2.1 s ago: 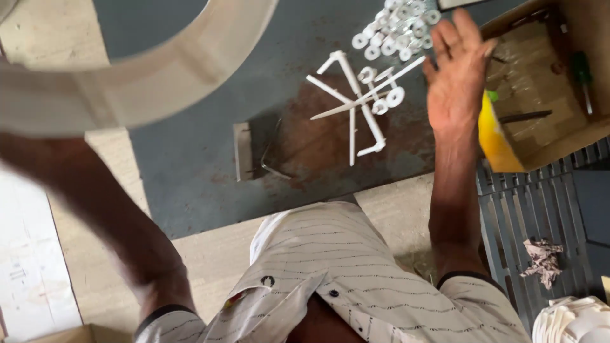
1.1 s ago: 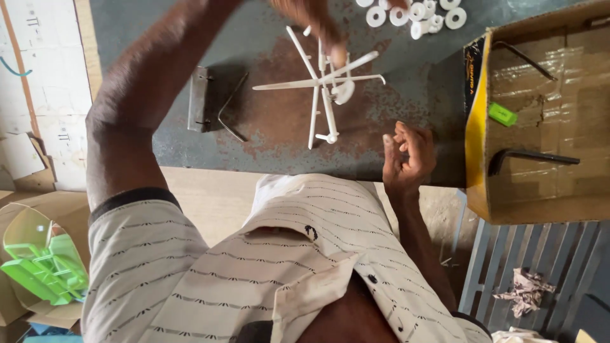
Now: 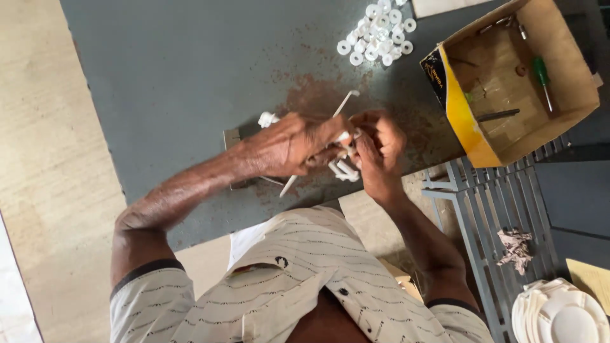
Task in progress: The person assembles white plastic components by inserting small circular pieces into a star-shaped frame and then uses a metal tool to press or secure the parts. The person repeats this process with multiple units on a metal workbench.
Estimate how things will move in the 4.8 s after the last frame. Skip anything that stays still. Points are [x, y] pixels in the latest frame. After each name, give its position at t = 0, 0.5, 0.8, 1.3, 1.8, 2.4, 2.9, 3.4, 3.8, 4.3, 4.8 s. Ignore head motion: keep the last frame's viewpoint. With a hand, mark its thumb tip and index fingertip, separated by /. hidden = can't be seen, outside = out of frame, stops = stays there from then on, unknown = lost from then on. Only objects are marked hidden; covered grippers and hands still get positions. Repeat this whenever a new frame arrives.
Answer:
white star-shaped plastic frame: [326, 148] [324, 162] [291, 145] [251, 134] [269, 138] [289, 144] [299, 154] [241, 126] [265, 132] [284, 149] [291, 170]
small white plastic plug: hidden hidden hidden hidden hidden hidden hidden [378, 214] [364, 137] [377, 121] [377, 121]
left hand: [339, 146]/[343, 132] [325, 161]/[337, 147] [319, 164]/[333, 155] [254, 101]/[251, 99] [271, 93]/[270, 72] [297, 131]/[300, 117] [300, 165]/[306, 153] [267, 148]/[260, 146] [255, 109]/[259, 115] [294, 156]/[298, 145] [299, 159]/[297, 152]
right hand: [359, 127]/[358, 117] [333, 166]/[344, 146] [331, 162]/[339, 178] [393, 57]/[398, 53] [286, 130]/[291, 105] [309, 128]/[313, 112] [308, 171]/[319, 157] [358, 191]/[361, 214] [364, 144]/[371, 128] [329, 150]/[322, 136] [325, 151]/[328, 145]

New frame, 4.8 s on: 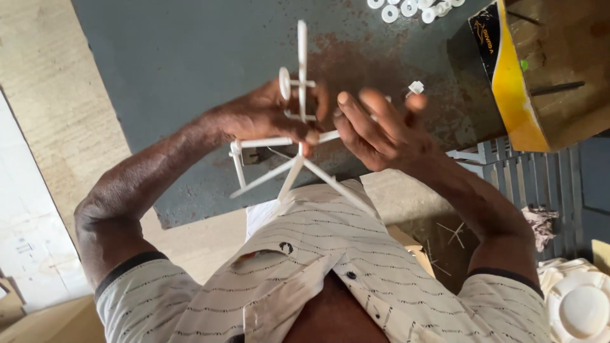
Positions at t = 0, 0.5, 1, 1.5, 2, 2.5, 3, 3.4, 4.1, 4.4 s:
white star-shaped plastic frame: [301, 152] [262, 55] [336, 61] [308, 121] [297, 141] [301, 84] [325, 104] [299, 137] [288, 90] [312, 89]
left hand: [312, 136]/[311, 127] [224, 46]/[230, 36] [296, 67]/[306, 53] [323, 95]/[326, 86] [323, 103]/[321, 104] [289, 39]/[279, 48] [324, 94]/[314, 74] [327, 120]/[325, 101] [267, 59]/[259, 43] [299, 51]/[300, 31]
right hand: [344, 124]/[347, 116] [412, 14]/outside [311, 74]/[318, 54] [335, 101]/[345, 81] [337, 109]/[343, 98] [389, 30]/[404, 3] [341, 66]/[337, 67] [319, 135]/[328, 109] [384, 99]/[397, 79] [349, 125]/[345, 116]

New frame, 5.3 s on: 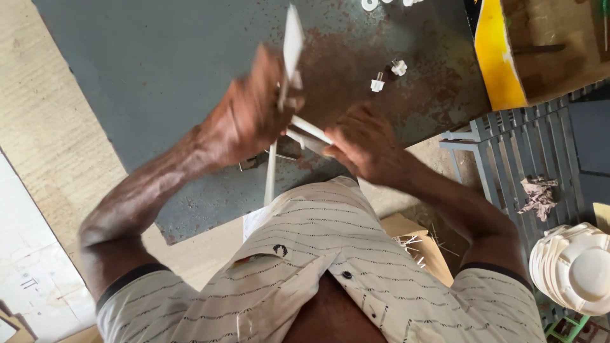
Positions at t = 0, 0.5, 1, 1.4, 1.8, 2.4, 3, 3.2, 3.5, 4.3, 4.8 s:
white star-shaped plastic frame: [284, 119] [191, 104] [270, 165] [319, 203] hidden hidden hidden hidden hidden hidden hidden
slotted metal clamp block: [248, 160] [248, 160] [248, 160] [248, 160] [248, 160] [219, 161] [256, 205] [260, 202] [259, 195] [197, 215] [241, 196]
L-shaped metal rod: [284, 156] [284, 156] [284, 156] [284, 156] [284, 156] [284, 156] [284, 156] [284, 156] [284, 156] [287, 134] [299, 146]
small white plastic plug: [377, 85] [377, 85] [377, 85] [377, 85] [377, 85] [377, 85] [305, 173] [270, 181] [259, 184] [181, 200] [229, 175]
slotted metal pin: [380, 75] [380, 75] [380, 75] [380, 75] [380, 75] [380, 75] [314, 178] [274, 186] [258, 190] [175, 204] [223, 178]
left hand: [292, 107]/[293, 91] [226, 71]/[196, 37] unknown

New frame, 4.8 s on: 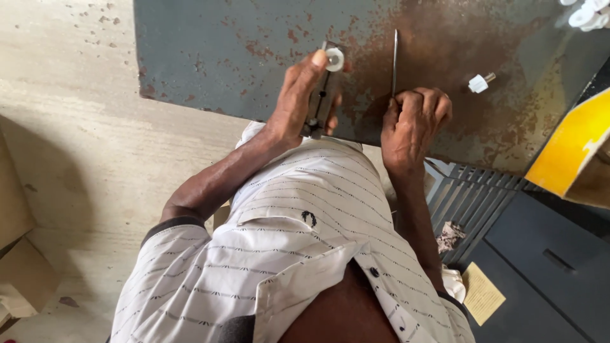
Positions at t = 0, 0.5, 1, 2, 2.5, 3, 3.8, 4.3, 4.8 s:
slotted metal clamp block: [323, 92] [323, 94] [333, 96] [364, 63] [405, 107] [430, 52] [444, 4] [465, 47] [454, 65]
L-shaped metal rod: [395, 74] [403, 98] [366, 86] [382, 93] [379, 122] [424, 81] [363, 56] [413, 46] [478, 33]
small white plastic plug: [334, 59] [335, 53] [346, 54] [361, 65] [372, 106] [390, 55] [400, 2] [406, 45] [406, 64]
slotted metal pin: [335, 60] [336, 51] [345, 54] [364, 77] [375, 118] [406, 67] [409, 13] [410, 60] [418, 79]
left hand: [312, 55]/[339, 69] [319, 51]/[351, 82] [328, 54]/[358, 89] [352, 73]/[354, 54] [373, 114]/[370, 79] [402, 59]/[389, 13] [417, 14]/outside [424, 45]/[407, 21] [421, 56]/[403, 33]
right hand: [390, 103]/[397, 102] [421, 108]/[420, 108] [385, 104]/[389, 101] [403, 95]/[389, 113] [403, 109]/[392, 125] [435, 96]/[443, 105] [365, 97]/[360, 100] [416, 71]/[404, 76] [462, 63]/[451, 57]

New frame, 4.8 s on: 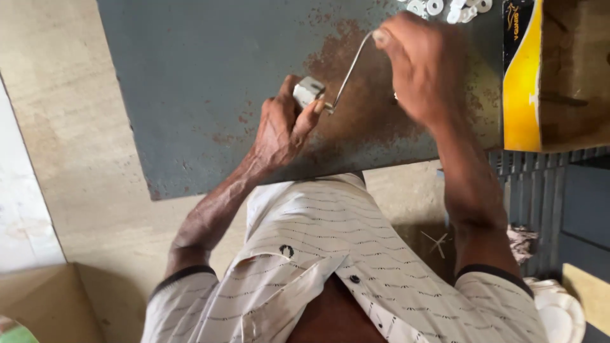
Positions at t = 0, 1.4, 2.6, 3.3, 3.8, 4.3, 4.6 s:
slotted metal clamp block: [307, 95] [305, 80] [303, 101] [288, 120] [298, 126] [320, 120] [333, 122]
L-shaped metal rod: [355, 61] [357, 90] [347, 83] [327, 99] stops
small white plastic plug: [317, 101] [318, 84] [315, 106] [294, 96] [307, 99] [325, 98] [341, 115]
slotted metal pin: [329, 108] [332, 91] [326, 112] [316, 74] [353, 36] hidden hidden
left hand: [317, 93]/[303, 83] [315, 89]/[303, 86] [312, 103]/[299, 101] [283, 95]/[284, 95] [300, 87]/[321, 111] [312, 97]/[323, 102] [333, 112]/[329, 106]
right hand: [353, 84]/[345, 83] [363, 110]/[365, 119] [371, 103]/[373, 103] [334, 106]/[338, 91] [357, 43]/[367, 37] [470, 63]/[477, 58] [344, 121]/[349, 106]

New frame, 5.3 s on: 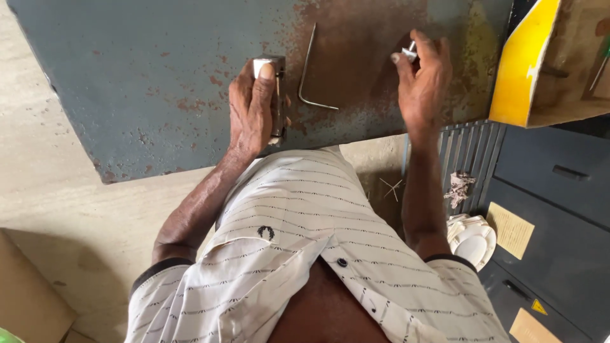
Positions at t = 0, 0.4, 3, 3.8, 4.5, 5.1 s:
slotted metal clamp block: [273, 100] [306, 107] [257, 43] [272, 77] [254, 91] [258, 94]
L-shaped metal rod: [305, 71] [305, 71] [305, 71] [322, 44] [262, 62] [286, 67]
small white plastic plug: [409, 53] [362, 84] [244, 7] [273, 38] [254, 52] [264, 56]
left hand: [265, 70]/[277, 78] [306, 76]/[315, 90] [236, 12]/[250, 19] [249, 31]/[286, 53] [235, 44]/[274, 75] [245, 43]/[282, 78]
right hand: [399, 59]/[413, 39] [359, 96]/[375, 82] unknown

